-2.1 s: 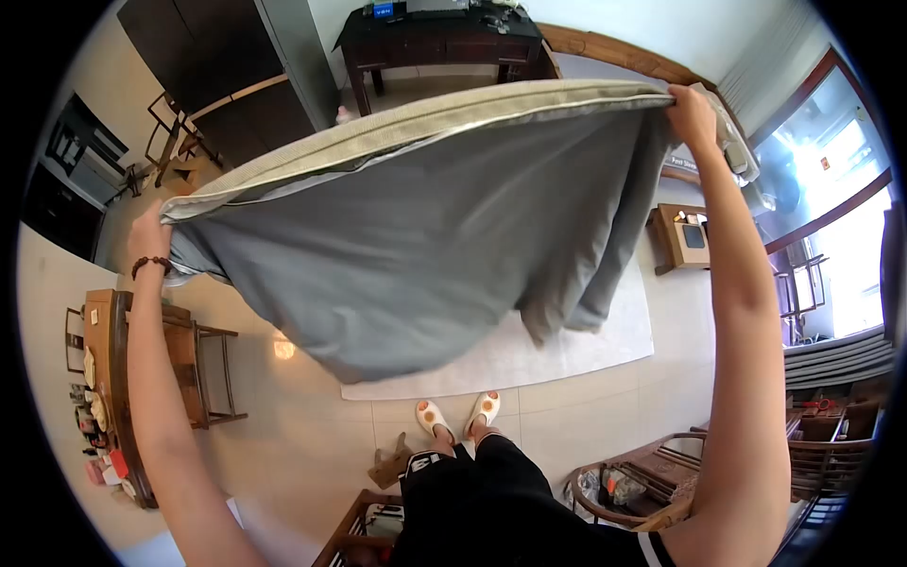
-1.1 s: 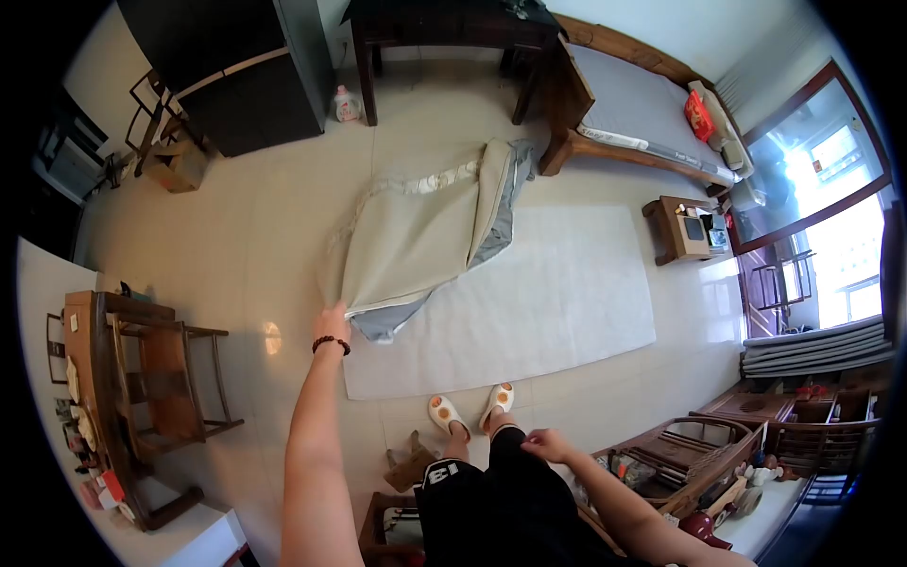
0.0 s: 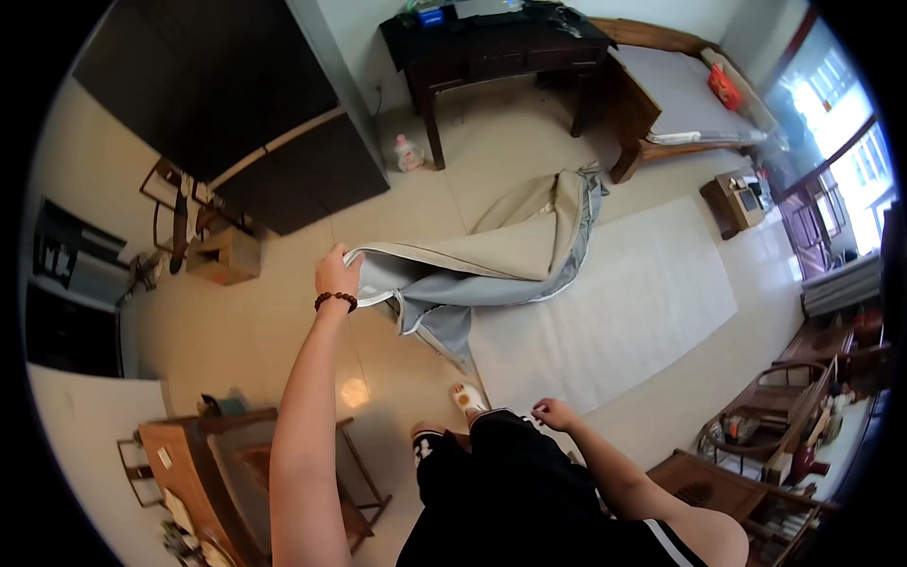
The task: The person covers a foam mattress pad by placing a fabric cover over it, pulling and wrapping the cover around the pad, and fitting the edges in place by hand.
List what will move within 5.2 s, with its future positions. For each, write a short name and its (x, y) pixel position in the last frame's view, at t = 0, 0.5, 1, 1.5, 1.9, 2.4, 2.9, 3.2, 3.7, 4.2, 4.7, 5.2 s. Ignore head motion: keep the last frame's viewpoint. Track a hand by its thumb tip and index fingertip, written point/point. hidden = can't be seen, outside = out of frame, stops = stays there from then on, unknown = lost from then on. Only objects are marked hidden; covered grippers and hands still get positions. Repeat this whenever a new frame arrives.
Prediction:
beige and gray fabric cover: (489, 258) (440, 194) (467, 238) (479, 246) (479, 250) (469, 248) (467, 235) (481, 239) (489, 238) (487, 239) (484, 251) (485, 256)
white foam mattress pad: (602, 312) (602, 312) (602, 312) (602, 312) (602, 312) (531, 306) (544, 303) (546, 304) (545, 308) (549, 315) (545, 321) (543, 324)
left hand: (362, 255)/(347, 254) (363, 139)/(348, 153) (403, 293)/(397, 296) (455, 254)/(443, 260) (456, 268)/(449, 268) (448, 265)/(437, 269) (456, 179)/(457, 177) (424, 237)/(411, 236) (428, 268)/(422, 264) (393, 273)/(390, 269) (458, 288)/(446, 292) (459, 308)/(456, 307)
right hand: (534, 412)/(536, 410) (463, 371)/(463, 371) (449, 317)/(448, 318) (487, 314)/(481, 317) (470, 330)/(462, 335) (493, 338)/(492, 335) (498, 344)/(493, 343) (496, 346)/(492, 344) (493, 347)/(489, 345) (484, 370)/(483, 366) (483, 372)/(481, 369) (478, 366)/(475, 364)

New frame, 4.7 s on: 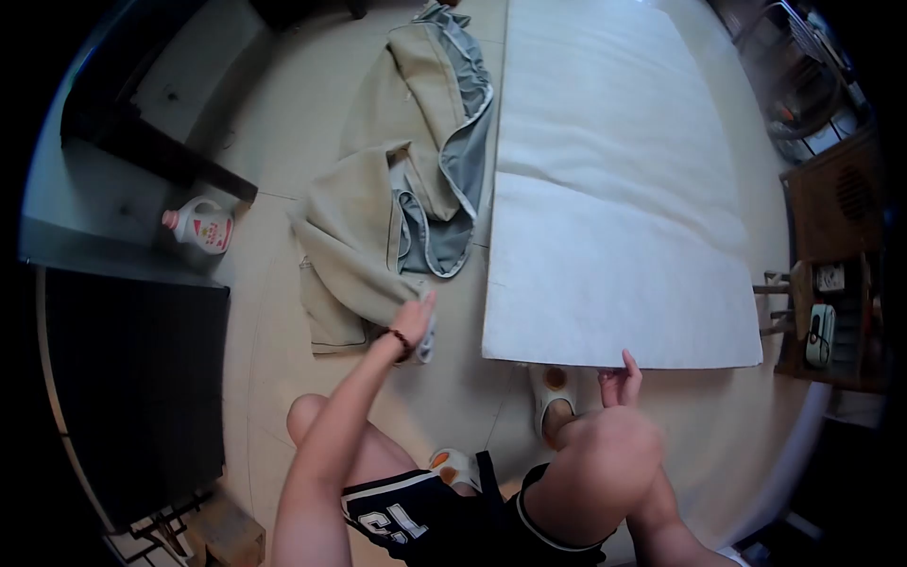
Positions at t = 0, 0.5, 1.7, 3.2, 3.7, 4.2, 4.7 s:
beige and gray fabric cover: (397, 191) (406, 187) (412, 219) (435, 207) (436, 217) (449, 220) (446, 232)
left hand: (434, 293)/(425, 320) (481, 321)/(472, 324) (525, 331)/(519, 331) (551, 257)/(526, 261) (671, 271)/(651, 259) (614, 209)/(603, 218) (491, 271)/(477, 260)
right hand: (627, 350)/(616, 349) (606, 352)/(595, 353) (581, 315)/(563, 323) (563, 328)/(545, 330) (568, 338)/(553, 338) unknown

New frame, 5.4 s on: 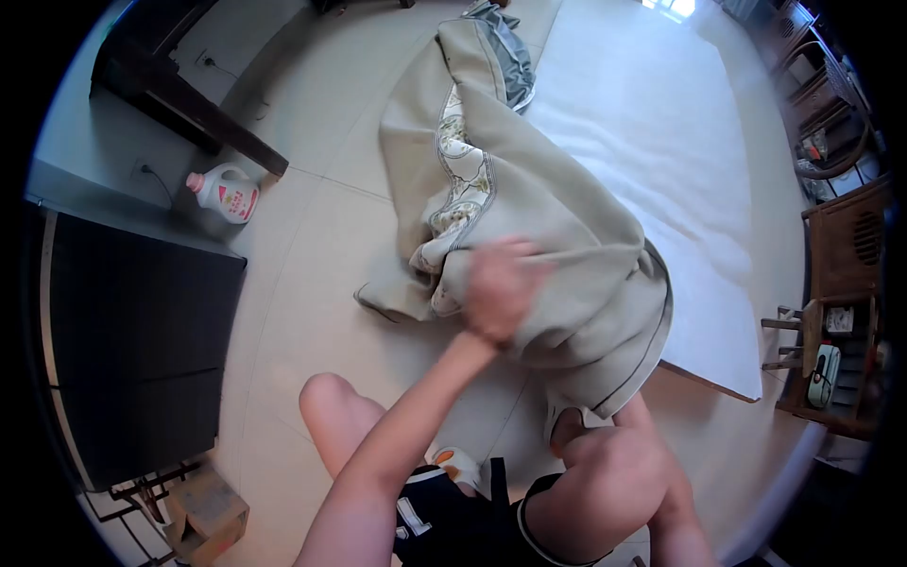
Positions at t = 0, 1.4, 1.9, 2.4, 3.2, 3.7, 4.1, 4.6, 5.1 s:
beige and gray fabric cover: (503, 220) (460, 238) (496, 225) (508, 204) (511, 214) (519, 233) (520, 243) (548, 242) (543, 245)
left hand: (546, 268)/(533, 254) (500, 273)/(496, 271) (685, 254)/(683, 254) (551, 246)/(544, 242) (483, 304)/(466, 268) (467, 257)/(457, 263) (468, 246)/(460, 251) (471, 246)/(466, 251) (468, 256)/(452, 258)

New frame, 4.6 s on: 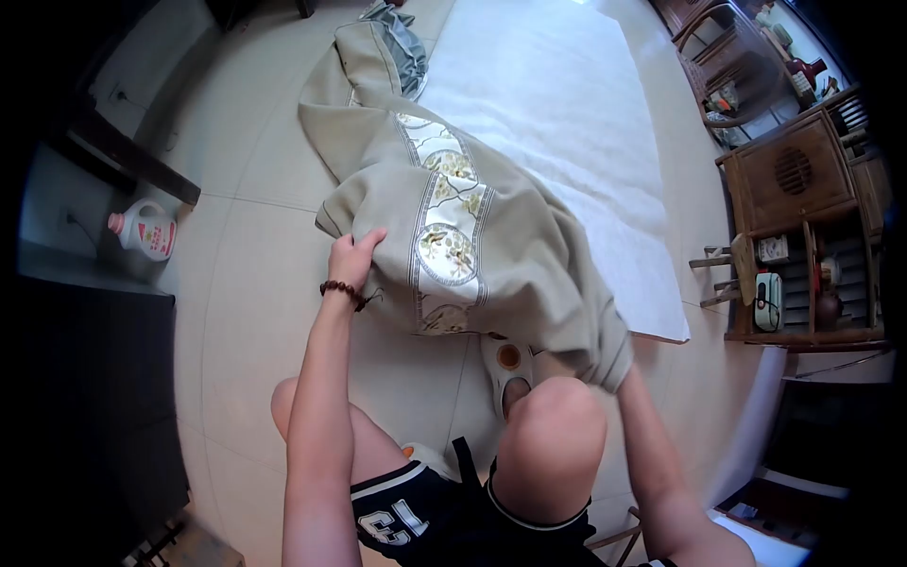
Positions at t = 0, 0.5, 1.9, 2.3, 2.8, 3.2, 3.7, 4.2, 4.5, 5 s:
beige and gray fabric cover: (453, 213) (450, 217) (441, 213) (429, 206) (406, 197) (407, 188) (410, 191) (416, 209) (416, 214) (420, 216)
white foam mattress pad: (539, 135) (543, 137) (539, 130) (527, 121) (491, 104) (506, 90) (504, 102) (509, 113) (516, 119) (525, 136)
left hand: (379, 228)/(376, 236) (378, 239)/(365, 246) (479, 268)/(466, 272) (477, 265)/(476, 273) (514, 259)/(511, 271) (365, 236)/(379, 267) (361, 192)/(359, 209) (373, 219)/(366, 227) (377, 226)/(365, 233) (372, 226)/(362, 251)

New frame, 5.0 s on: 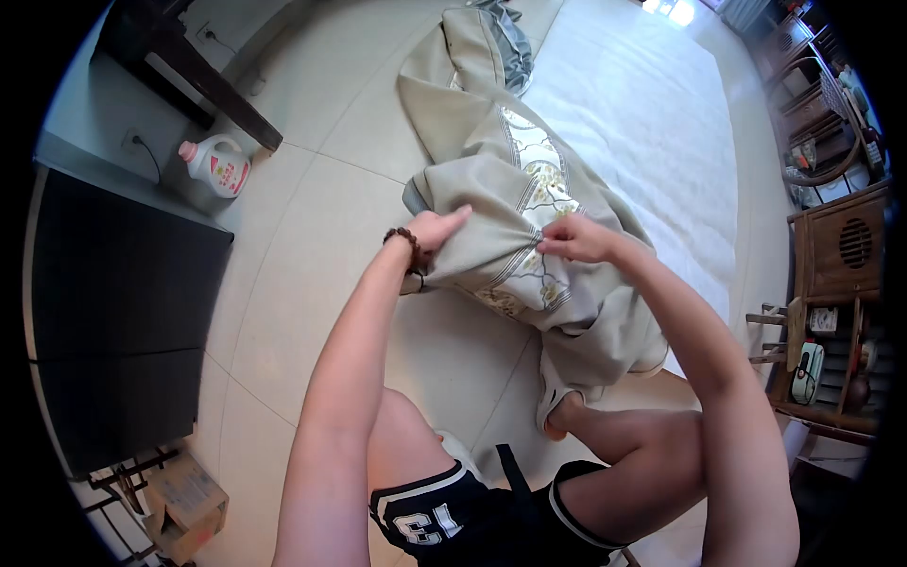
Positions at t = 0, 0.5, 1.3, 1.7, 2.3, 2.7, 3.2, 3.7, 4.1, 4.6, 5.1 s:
beige and gray fabric cover: (517, 213) (510, 209) (510, 210) (507, 213) (511, 222) (501, 214) (490, 208) stops
white foam mattress pad: (631, 156) (631, 153) (633, 148) (625, 146) (621, 148) (609, 134) (584, 125) (573, 129) (571, 115) stops
left hand: (466, 211)/(448, 234) (471, 233)/(454, 239) (425, 282)/(394, 280) (484, 297)/(484, 304) (444, 300)/(454, 303) (476, 285)/(462, 282) (462, 279)/(452, 282) (501, 310)/(495, 315) (508, 312)/(491, 317) (478, 285)/(463, 294) (452, 276)/(435, 282)
right hand: (544, 250)/(559, 253) (480, 187)/(487, 189) (539, 210)/(552, 216) (511, 273)/(533, 224) (565, 263)/(556, 239) (448, 231)/(439, 223) (460, 207)/(463, 206) (473, 300)/(480, 283) (495, 298)/(505, 291) (450, 234)/(463, 227) (454, 226)/(465, 220)

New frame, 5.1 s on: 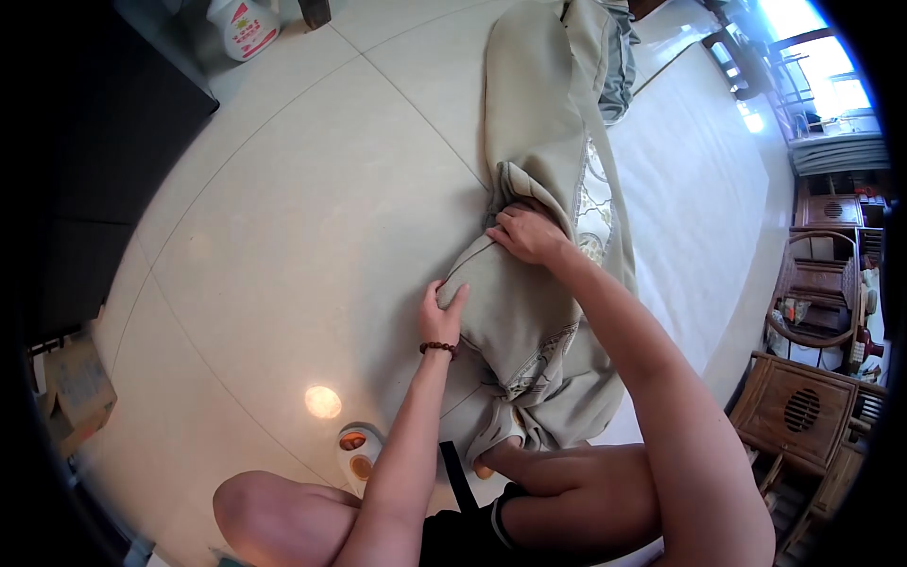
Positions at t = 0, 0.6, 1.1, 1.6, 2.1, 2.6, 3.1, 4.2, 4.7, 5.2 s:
beige and gray fabric cover: (546, 227) (554, 240) (554, 235) (562, 249) (587, 311) (617, 381) (587, 373) (561, 339) (616, 421) (618, 432)
white foam mattress pad: (687, 198) (690, 209) (696, 205) (694, 251) (711, 294) (728, 345) (701, 307) (671, 296) (719, 381) (719, 387)
left hand: (463, 286)/(434, 278) (455, 286)/(429, 278) (473, 305)/(443, 291) (510, 330)/(503, 329) (532, 337)/(527, 330) (550, 348)/(546, 332) (476, 260)/(477, 256) (502, 366)/(499, 372) (573, 415)/(572, 408) (597, 433)/(596, 425)
right hand: (492, 232)/(504, 228) (502, 247)/(506, 226) (456, 295)/(462, 275) (644, 327)/(639, 327) (581, 437)/(581, 433) (607, 474)/(605, 472) (594, 484)/(594, 484) (597, 491)/(592, 498) (628, 527)/(642, 523) (597, 507)/(603, 501)

